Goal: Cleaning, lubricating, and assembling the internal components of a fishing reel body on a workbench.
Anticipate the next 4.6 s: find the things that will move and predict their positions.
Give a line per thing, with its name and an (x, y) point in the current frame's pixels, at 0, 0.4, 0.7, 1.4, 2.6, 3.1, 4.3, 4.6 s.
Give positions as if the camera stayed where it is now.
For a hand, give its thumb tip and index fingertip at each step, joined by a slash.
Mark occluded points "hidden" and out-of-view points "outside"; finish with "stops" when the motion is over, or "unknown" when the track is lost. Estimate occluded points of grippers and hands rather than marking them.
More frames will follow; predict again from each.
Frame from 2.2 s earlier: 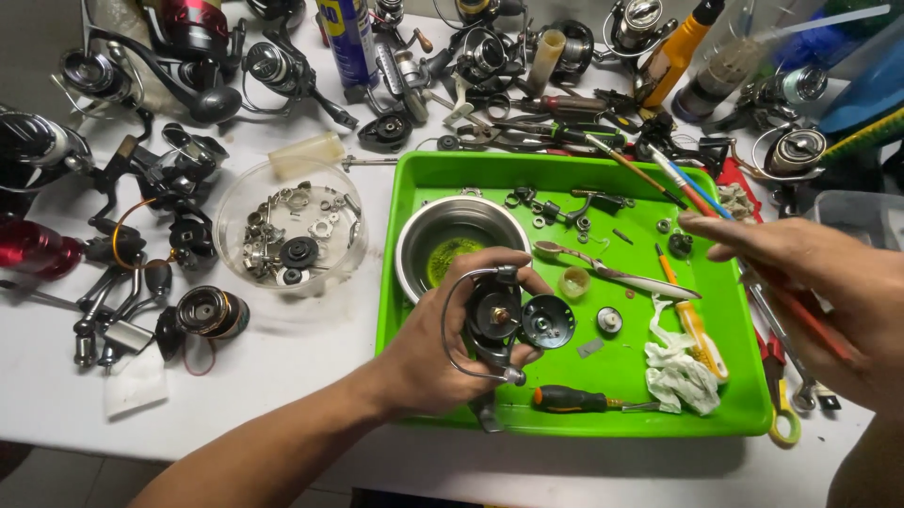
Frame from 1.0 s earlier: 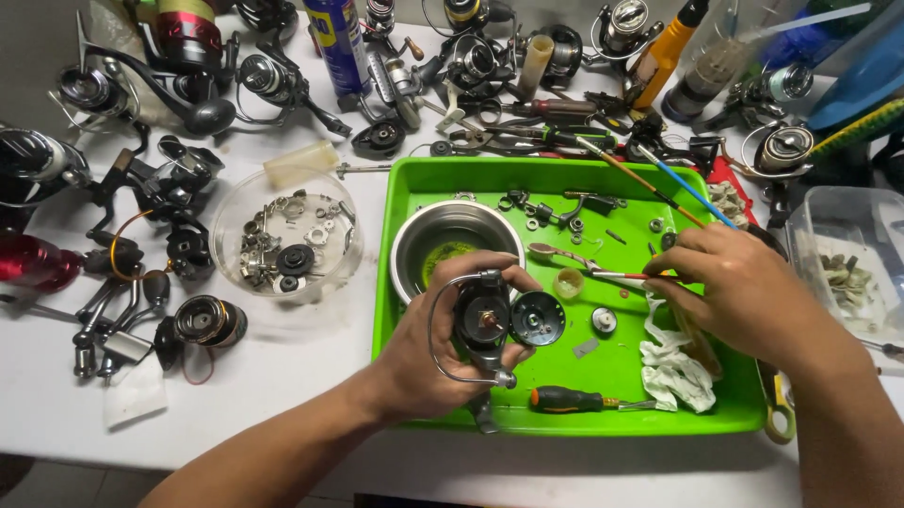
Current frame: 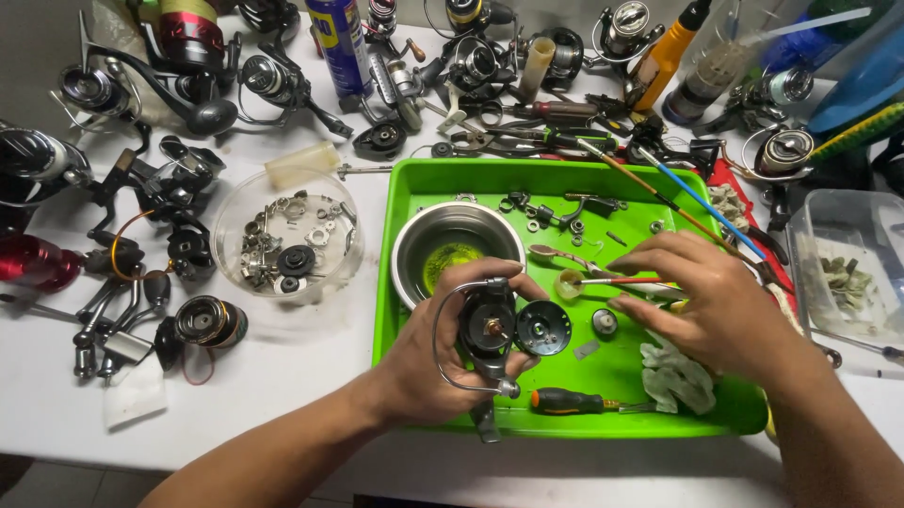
green-rimmed reel spool with tan line: (542, 327) (550, 338) (549, 335) (572, 336) (532, 335) (529, 333) (510, 324) (498, 307)
left hand: (531, 358)/(515, 270) (534, 367)/(518, 273) (526, 366)/(506, 270) (510, 332)/(515, 268) (540, 362)/(515, 269) (530, 355)/(514, 264) (521, 355)/(509, 261) (525, 344)/(504, 254)
right hand: (617, 305)/(614, 274) (569, 380)/(556, 314) (545, 384)/(533, 310) (578, 366)/(578, 300) (511, 389)/(577, 326) (519, 393)/(552, 313) (552, 371)/(565, 277) (624, 297)/(649, 273)

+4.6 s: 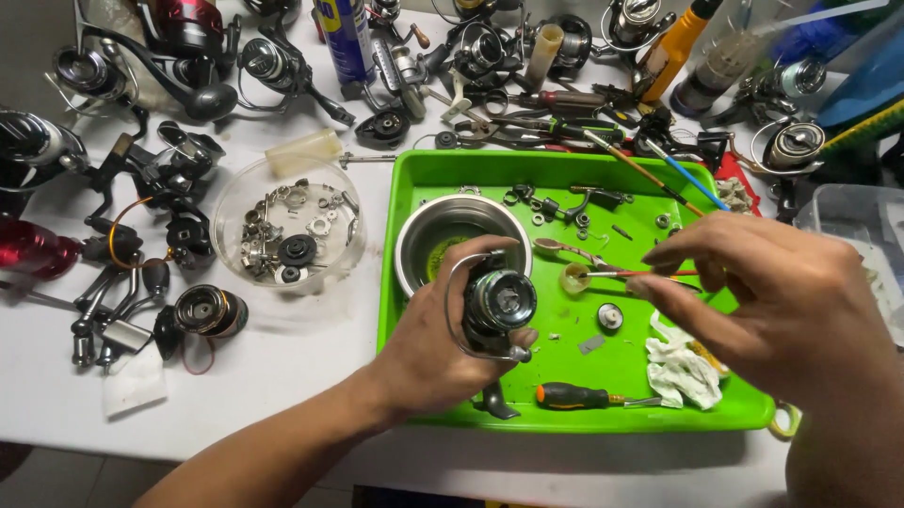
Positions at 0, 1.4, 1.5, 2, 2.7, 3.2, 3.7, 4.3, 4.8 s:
dark spinning reel body: (489, 325) (508, 346) stops
green-rimmed reel spool with tan line: (503, 301) (542, 327) (542, 331) (542, 331) (543, 338) stops
round drag knob: (609, 316) (581, 315) (575, 319) (576, 332) (567, 342) stops
left hand: (530, 338)/(510, 247) (526, 385)/(524, 293) (520, 382)/(530, 302) (522, 379)/(527, 306) (514, 385)/(530, 313) (508, 381)/(536, 306) (508, 378)/(543, 309) (509, 379)/(538, 307) (508, 386)/(539, 314)
right hand: (632, 292)/(658, 268) (587, 339)/(567, 295) (590, 344)/(560, 302) (576, 367)/(555, 299) (575, 352)/(586, 350) (575, 356)/(580, 329) (576, 362)/(574, 322) (568, 362)/(573, 321) (570, 370)/(573, 325)

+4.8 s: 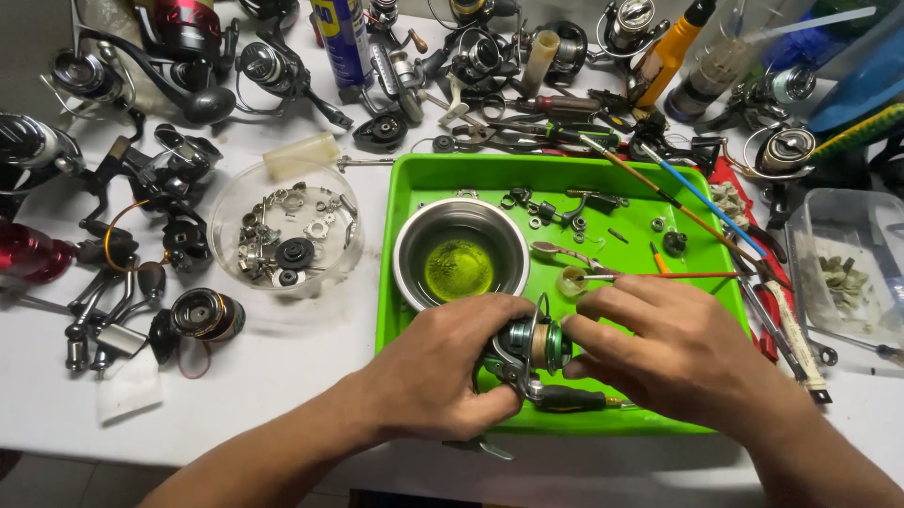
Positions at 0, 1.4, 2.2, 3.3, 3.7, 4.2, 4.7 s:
dark spinning reel body: (508, 356) (506, 355) (510, 365) (432, 250) (431, 249) (534, 326) (663, 357)
green-rimmed reel spool with tan line: (545, 344) (541, 339) (549, 354) (426, 203) (420, 197) (573, 306) (681, 339)
round drag knob: (566, 346) (562, 341) (571, 356) (426, 188) (417, 181) (587, 305) hidden
black reel crank handle: (573, 212) (573, 212) (573, 212) (568, 213) (628, 176) (681, 244) (693, 254)
left hand: (506, 390)/(536, 318) (508, 382)/(533, 311) (520, 394)/(546, 342) (420, 227)/(466, 212) (412, 224)/(463, 199) (560, 353)/(572, 281) (634, 366)/(642, 335)
right hand: (567, 373)/(570, 329) (567, 367)/(573, 326) (563, 394)/(576, 339) (567, 230)/(574, 212) (624, 201)/(627, 195) (705, 242)/(679, 239) (716, 250)/(690, 241)

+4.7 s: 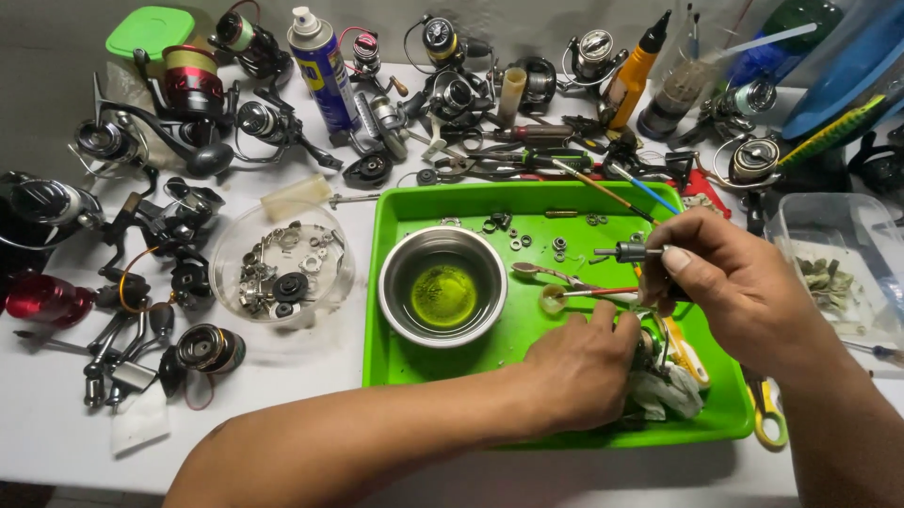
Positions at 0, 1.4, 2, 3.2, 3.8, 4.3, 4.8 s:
dark spinning reel body: (638, 364) (580, 354) stops
green-rimmed reel spool with tan line: (654, 346) (582, 344) stops
black reel crank handle: (647, 262) (521, 297) (454, 249) (493, 312) (485, 320) (483, 325) (484, 328)
small black handle screw cap: (500, 219) (500, 219) (495, 224) (559, 302) (562, 308) (556, 319) (564, 324)
left hand: (613, 375)/(621, 344) (512, 300)/(508, 271) (448, 253)/(471, 238) (511, 331)/(514, 303) (513, 331)/(514, 305) (514, 339)/(518, 319) (515, 341)/(517, 318)
right hand: (671, 258)/(649, 251) (546, 273)/(520, 282) (500, 221)/(505, 212) (572, 320)/(559, 290) (568, 325)/(553, 298) (568, 335)/(549, 313) (560, 331)/(576, 322)

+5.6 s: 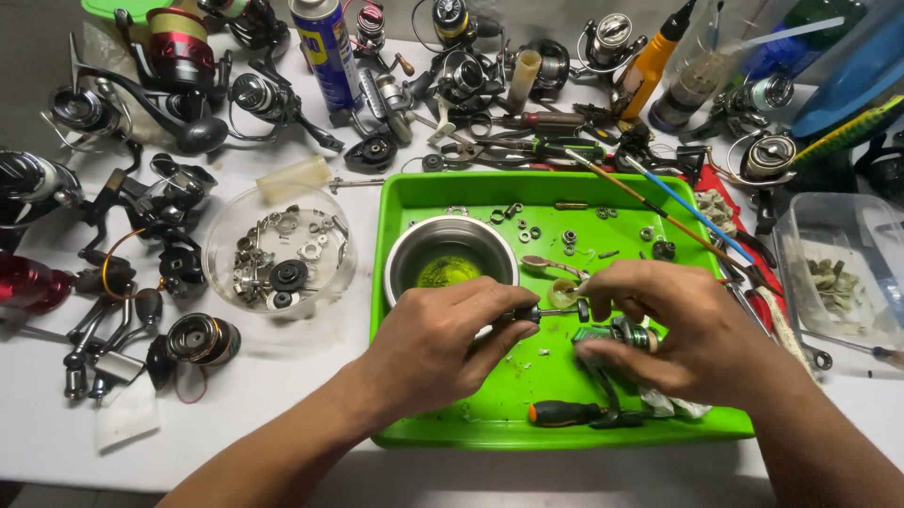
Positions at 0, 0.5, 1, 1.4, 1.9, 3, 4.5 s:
black reel crank handle: (508, 317) (515, 321) (515, 323) (509, 320) (502, 317) (541, 375) (498, 388)
small black handle screw cap: (582, 310) (585, 319) (584, 318) (580, 316) (580, 311) (580, 278) (477, 249)
left hand: (531, 330)/(532, 300) (534, 333)/(536, 307) (533, 332)/(535, 306) (530, 331)/(531, 306) (525, 328)/(529, 301) (565, 391)/(537, 384) (481, 268)/(474, 240)
right hand: (584, 360)/(587, 293) (568, 356)/(567, 309) (582, 343)/(572, 305) (573, 335)/(566, 303) (582, 328)/(569, 306) (588, 295)/(576, 272) (574, 312)/(580, 233)

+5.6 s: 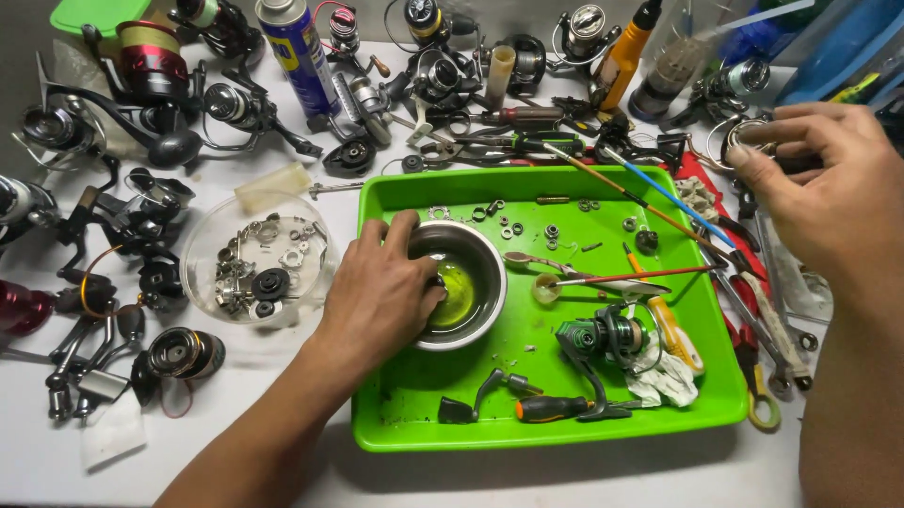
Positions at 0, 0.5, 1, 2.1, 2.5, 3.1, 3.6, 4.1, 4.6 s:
worn white toothbrush: (586, 279) (586, 279) (585, 275) (584, 214) (549, 208) (516, 270) (527, 277) (501, 300) (486, 297)
left hand: (441, 293)/(420, 282) (437, 292)/(421, 276) (426, 294)/(421, 276) (435, 294)/(419, 281) (435, 294)/(423, 276) (427, 295)/(417, 270) (423, 292)/(414, 266) (426, 288)/(415, 263) (432, 286)/(425, 262)
right hand: (732, 152)/(753, 132) (713, 255)/(710, 246) (579, 259)/(580, 252) (570, 222)/(568, 204) (550, 226)/(543, 206) (565, 302)/(557, 292) (560, 315)/(534, 285) (528, 328)/(497, 304) (495, 325)/(477, 297)

